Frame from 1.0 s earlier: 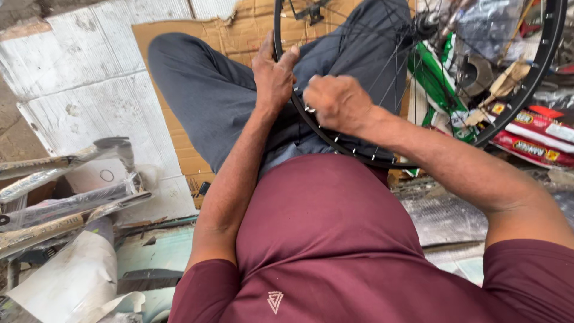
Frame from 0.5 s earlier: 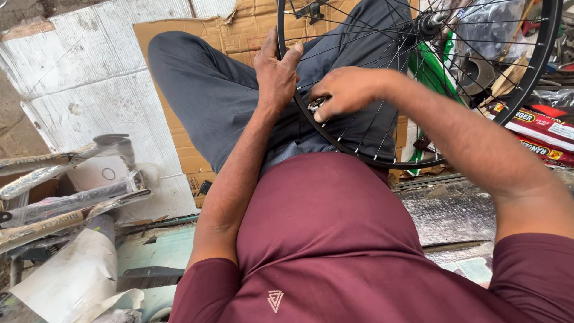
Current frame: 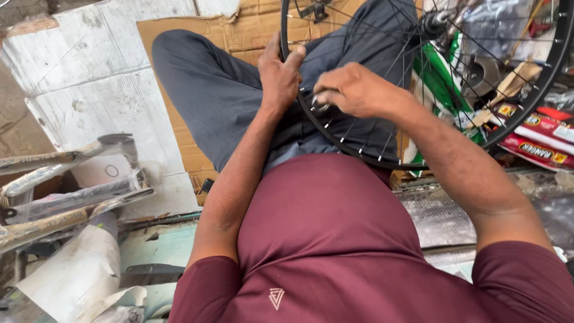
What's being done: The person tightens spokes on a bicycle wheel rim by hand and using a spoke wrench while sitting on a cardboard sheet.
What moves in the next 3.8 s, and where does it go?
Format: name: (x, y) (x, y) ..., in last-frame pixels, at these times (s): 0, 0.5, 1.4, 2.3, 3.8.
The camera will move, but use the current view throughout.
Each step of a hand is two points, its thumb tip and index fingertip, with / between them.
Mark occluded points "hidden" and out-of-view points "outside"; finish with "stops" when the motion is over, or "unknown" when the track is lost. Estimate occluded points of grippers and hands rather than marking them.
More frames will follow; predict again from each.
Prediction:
small round metal spoke wrench: (319, 103) (310, 84) (318, 102) (312, 107) (318, 104)
left hand: (302, 47)/(295, 36) (299, 47)/(292, 35) (297, 41)/(287, 21) (296, 42)/(290, 26) (298, 44)/(291, 28)
right hand: (320, 100)/(318, 93) (313, 77)/(314, 70) (322, 116)/(309, 96) (319, 107)/(320, 97) (318, 119)/(309, 96)

